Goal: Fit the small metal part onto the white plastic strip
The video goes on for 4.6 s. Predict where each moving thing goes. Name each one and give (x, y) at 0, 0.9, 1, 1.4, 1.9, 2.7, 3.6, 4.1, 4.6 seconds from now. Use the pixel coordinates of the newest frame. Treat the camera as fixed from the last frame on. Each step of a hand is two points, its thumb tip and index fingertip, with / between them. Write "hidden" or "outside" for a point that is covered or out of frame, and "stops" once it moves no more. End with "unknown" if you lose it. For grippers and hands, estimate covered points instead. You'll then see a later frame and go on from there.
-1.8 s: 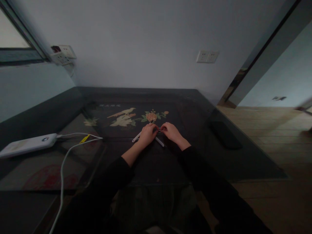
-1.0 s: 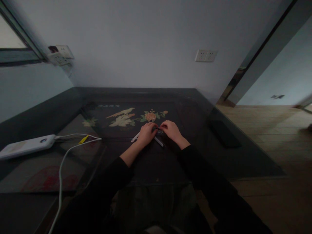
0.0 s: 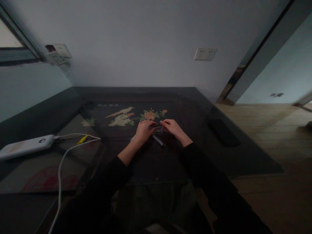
razor handle, grey and black: (157, 139) (157, 139) (157, 139) (157, 139) (157, 139) (157, 139) (157, 139) (154, 135) (155, 129)
small metal razor blade cartridge: (159, 125) (157, 123) (157, 122) (156, 120) (155, 120) (155, 122) (147, 119) (144, 115) (143, 111)
left hand: (156, 128)/(157, 125) (157, 124)/(155, 121) (157, 124)/(155, 121) (155, 124)/(154, 118) (155, 125)/(154, 117) (157, 128)/(158, 119) (151, 122)/(149, 116) (147, 116)/(146, 113) (139, 111)/(148, 111)
right hand: (160, 121)/(161, 126) (157, 122)/(157, 126) (157, 123)/(157, 126) (159, 120)/(160, 123) (159, 121)/(159, 125) (157, 123)/(157, 125) (158, 120)/(159, 126) (151, 137)/(157, 137) (155, 131)/(158, 132)

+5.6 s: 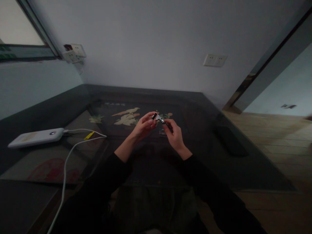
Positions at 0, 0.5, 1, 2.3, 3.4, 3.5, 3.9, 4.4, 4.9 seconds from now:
left hand: (154, 120)/(157, 115) (154, 122)/(156, 114) (155, 123)/(156, 114) (158, 125)/(158, 114) (158, 126)/(159, 115) (158, 126)/(159, 115) (159, 126)/(159, 115) (158, 125)/(158, 114) (157, 124)/(158, 114)

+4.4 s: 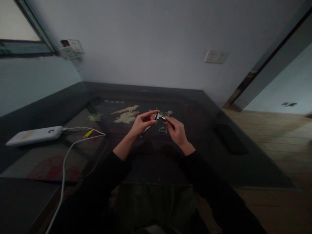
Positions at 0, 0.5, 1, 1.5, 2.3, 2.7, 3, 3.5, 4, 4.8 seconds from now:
razor handle, grey and black: (168, 122) (168, 122) (167, 122) (167, 122) (167, 122) (167, 122) (167, 122) (166, 121) (167, 121) (165, 131)
right hand: (165, 123)/(161, 118) (165, 123)/(161, 117) (165, 123)/(161, 118) (164, 123)/(160, 118) (165, 123)/(161, 119) (165, 123)/(161, 119) (165, 123)/(161, 118) (165, 123)/(162, 119) (165, 122)/(162, 118) (160, 124)/(157, 127)

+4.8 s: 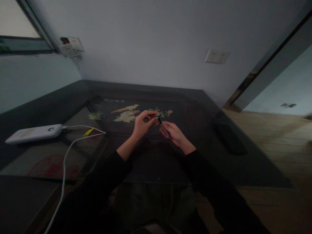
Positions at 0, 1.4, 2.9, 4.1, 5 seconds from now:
razor handle, grey and black: (165, 130) (165, 129) (165, 123) (167, 127) (183, 132)
small metal razor blade cartridge: (157, 115) (157, 116) (158, 117) (161, 115) (179, 124)
left hand: (156, 118)/(157, 115) (157, 118)/(156, 117) (157, 118)/(157, 115) (157, 120)/(159, 115) (157, 124)/(160, 124)
right hand: (161, 123)/(157, 127) (161, 123)/(157, 126) (163, 123)/(160, 122) (164, 123)/(163, 124) (182, 127)/(183, 128)

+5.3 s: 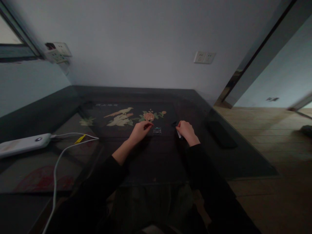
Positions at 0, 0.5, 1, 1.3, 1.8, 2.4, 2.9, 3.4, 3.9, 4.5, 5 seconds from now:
white plastic strip: hidden (142, 129) (144, 127) (143, 128) (148, 127) (168, 132) (169, 133) (171, 137) (171, 138) (170, 140) (166, 121)
left hand: (151, 126)/(154, 126) (140, 123)/(142, 122) (142, 128)/(140, 129) (141, 131)/(139, 133) (149, 125)/(148, 128) (169, 130)/(167, 133) (169, 130)/(166, 127) (170, 130)/(167, 123) (170, 132)/(168, 126) (171, 130)/(168, 125) (150, 125)/(151, 126)
right hand: (177, 127)/(178, 128) (177, 129)/(178, 128) (176, 129)/(178, 128) (176, 128)/(177, 128) (175, 122)/(177, 124) (176, 124)/(178, 126) (175, 130)/(177, 127) (175, 130)/(177, 127) (176, 128)/(178, 126) (175, 130)/(177, 127) (166, 124)/(165, 123)

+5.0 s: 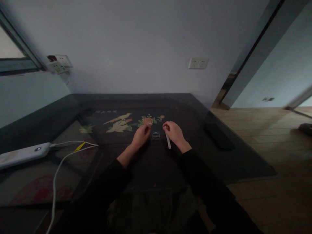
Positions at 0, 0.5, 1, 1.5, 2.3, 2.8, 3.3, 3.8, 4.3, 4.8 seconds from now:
small dark metal blade piece: hidden hidden hidden hidden hidden (156, 133) (156, 131) (155, 130) (156, 125) (155, 127)
left hand: (149, 131)/(150, 131) (153, 135)/(154, 132) (152, 137)/(155, 135) (152, 137)/(154, 137) (153, 136)/(154, 137) (153, 135)/(155, 133) (157, 138)/(156, 132) (158, 136)/(157, 132) (152, 127)/(155, 124) (153, 127)/(156, 124)
right hand: (164, 128)/(163, 128) (158, 134)/(157, 134) (158, 134)/(157, 135) (157, 136)/(156, 136) (157, 135)/(156, 137) (158, 133)/(157, 134) (158, 133)/(157, 134) (157, 132)/(157, 133) (159, 126)/(157, 125) (156, 128)/(156, 128)

